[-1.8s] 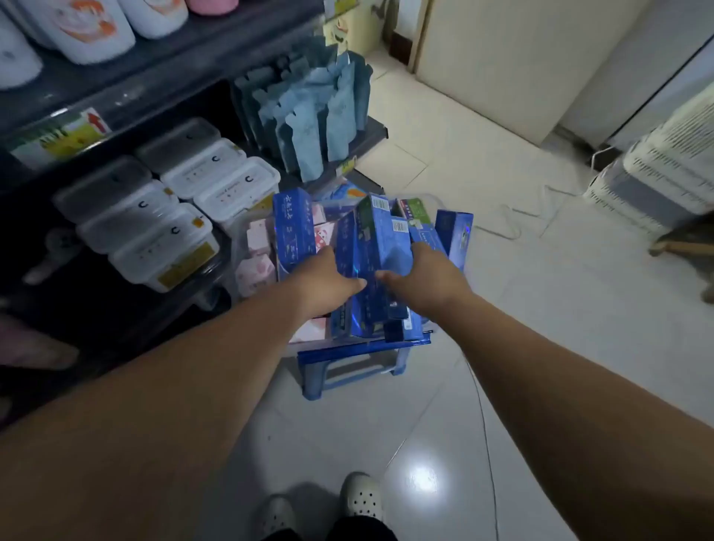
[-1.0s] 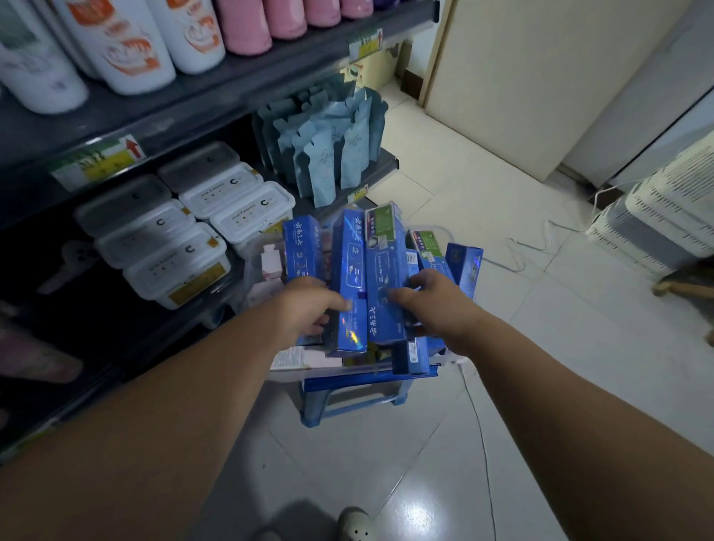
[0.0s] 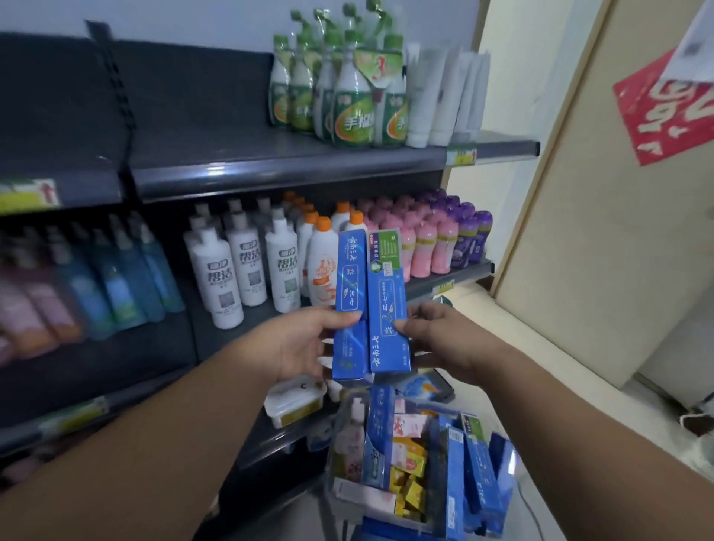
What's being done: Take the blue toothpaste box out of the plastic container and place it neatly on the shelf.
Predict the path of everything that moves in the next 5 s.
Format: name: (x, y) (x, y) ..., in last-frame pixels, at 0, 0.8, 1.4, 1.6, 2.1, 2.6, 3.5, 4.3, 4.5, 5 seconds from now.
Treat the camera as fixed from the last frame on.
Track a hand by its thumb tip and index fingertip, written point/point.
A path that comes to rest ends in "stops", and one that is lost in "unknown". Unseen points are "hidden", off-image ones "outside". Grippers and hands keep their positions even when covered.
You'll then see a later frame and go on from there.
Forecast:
blue toothpaste box with light-blue end: (351, 303) outside outside outside outside outside outside outside outside outside
blue toothpaste box with green end: (387, 301) outside outside outside outside outside hidden outside outside outside
left hand: (362, 325)/(365, 320) outside outside outside outside outside outside outside outside outside
right hand: (394, 323)/(394, 322) (108, 97)/(109, 98) (18, 82)/(39, 67) outside/(10, 72) outside outside outside outside outside outside

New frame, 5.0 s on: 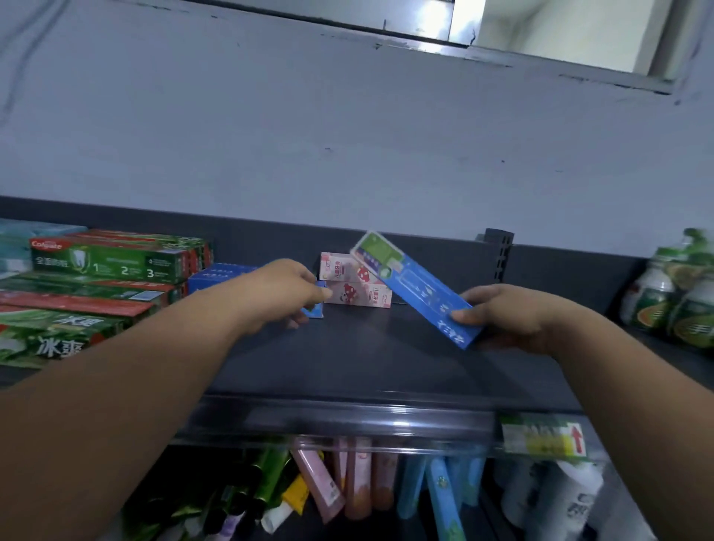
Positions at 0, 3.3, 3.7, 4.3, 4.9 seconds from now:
blue toothpaste box with green end: (416, 289) (227, 299) (224, 299) (229, 292) (233, 283)
right hand: (448, 318)/(443, 315) (298, 321)/(308, 303) (294, 311)/(300, 305) (309, 316)/(319, 293) (324, 304)/(315, 288)

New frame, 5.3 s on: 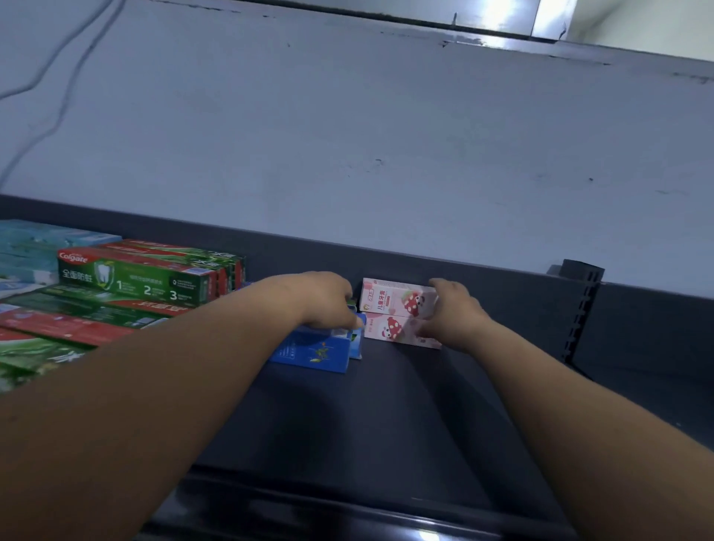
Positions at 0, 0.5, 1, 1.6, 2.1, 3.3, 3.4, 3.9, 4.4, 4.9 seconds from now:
blue toothpaste box with light-blue end: (356, 339) (358, 348) (361, 344) (420, 351) (399, 346) (409, 329) (411, 329) (436, 336) (431, 329) (415, 327)
blue toothpaste box with green end: (301, 348) (318, 342) stops
stack of two pink toothpaste boxes: (399, 313) (405, 314) (434, 320) (544, 339) (549, 329) stops
left hand: (363, 319)/(350, 295) (355, 336)/(356, 325) (375, 335)/(376, 316) (456, 362)/(446, 311) (313, 327)/(302, 327) (308, 340)/(311, 315) (310, 336)/(310, 321) (411, 335)/(421, 318) (406, 343)/(426, 309) (321, 305)/(335, 289)
right hand: (413, 324)/(430, 282) (421, 330)/(429, 293) (456, 336)/(452, 305) (507, 332)/(508, 275) (412, 350)/(402, 323) (428, 329)/(419, 315) (424, 336)/(417, 310) (484, 350)/(463, 322) (471, 344)/(476, 323) (478, 319)/(468, 301)

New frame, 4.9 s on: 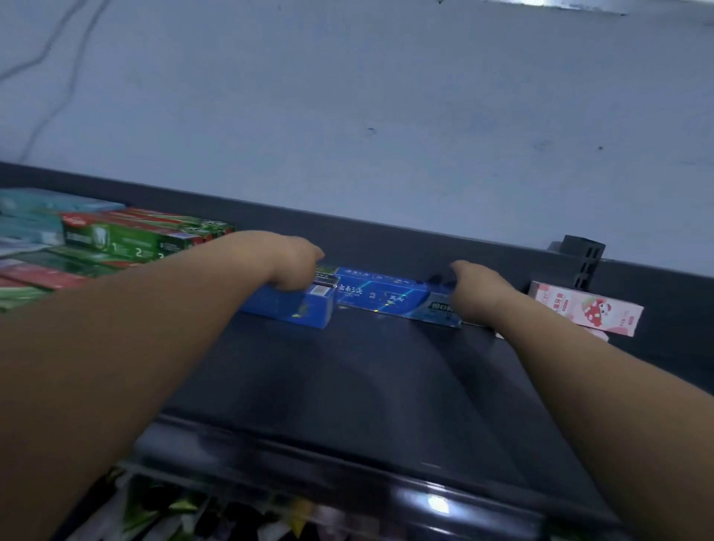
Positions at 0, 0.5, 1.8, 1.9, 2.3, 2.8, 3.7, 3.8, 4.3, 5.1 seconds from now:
left hand: (297, 270)/(316, 257) (307, 293)/(324, 280) unknown
right hand: (460, 292)/(454, 274) (479, 326)/(467, 297) unknown

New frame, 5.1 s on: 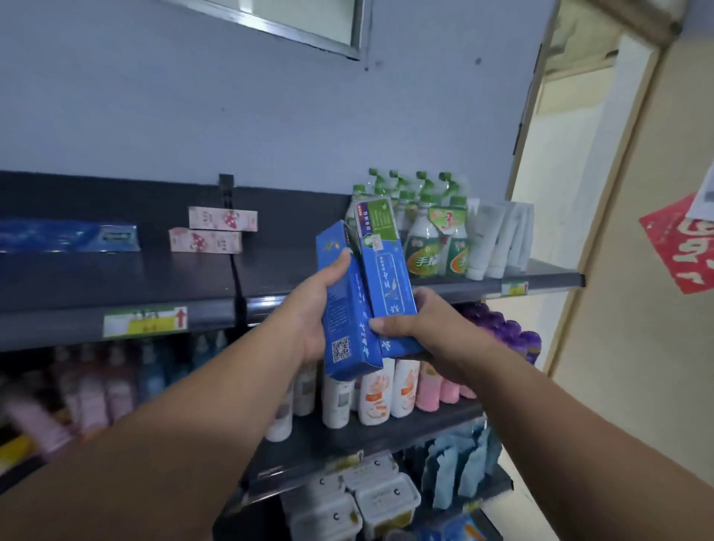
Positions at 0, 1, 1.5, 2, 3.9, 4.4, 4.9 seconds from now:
blue toothpaste box with green end: (347, 301) outside outside outside outside outside outside
blue toothpaste box with green end: (386, 277) (114, 218) (93, 250) (76, 254) (13, 244) stops
left hand: (355, 260)/(376, 280) (11, 218)/(28, 208) outside outside unknown
right hand: (367, 329)/(384, 304) (131, 255)/(127, 241) (122, 266)/(118, 250) (108, 265)/(104, 246) outside outside outside

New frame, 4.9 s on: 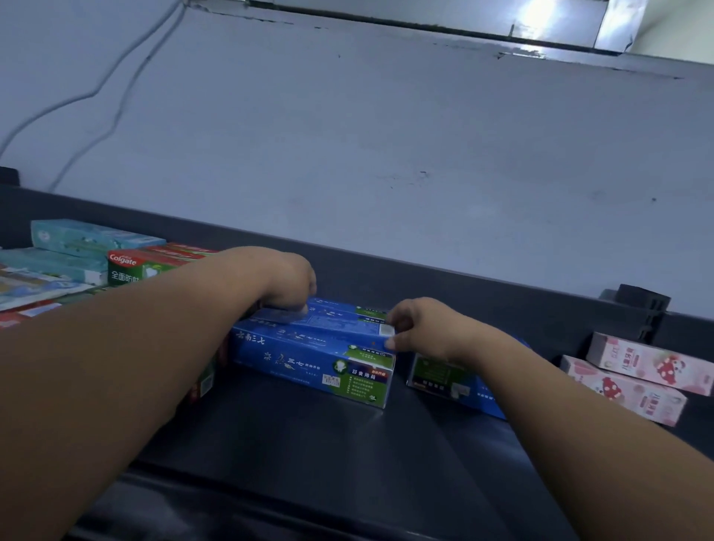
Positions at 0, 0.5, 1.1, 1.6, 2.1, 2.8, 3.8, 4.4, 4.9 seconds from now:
blue toothpaste box with green end: (321, 325) (339, 326) (360, 301) (359, 301) (330, 325) (323, 334) stops
blue toothpaste box with green end: (332, 312) (332, 312) (332, 312) (332, 312) (335, 315) (338, 319) (339, 323) (342, 314) (367, 293)
left hand: (289, 311)/(302, 307) (307, 313)/(322, 292) (321, 285)/(333, 273) (310, 285)/(326, 258) (295, 298)/(322, 281) (312, 311)/(330, 303) (330, 325)/(330, 313) (326, 326)/(343, 306) (325, 304)/(337, 270)
right hand: (383, 341)/(385, 322) (398, 309)/(398, 296) (423, 288)/(420, 300) (426, 311)/(414, 301) (385, 335)/(381, 311) (383, 337)/(388, 319) (389, 342)/(390, 329) (389, 334)/(386, 296) (431, 282)/(426, 289)

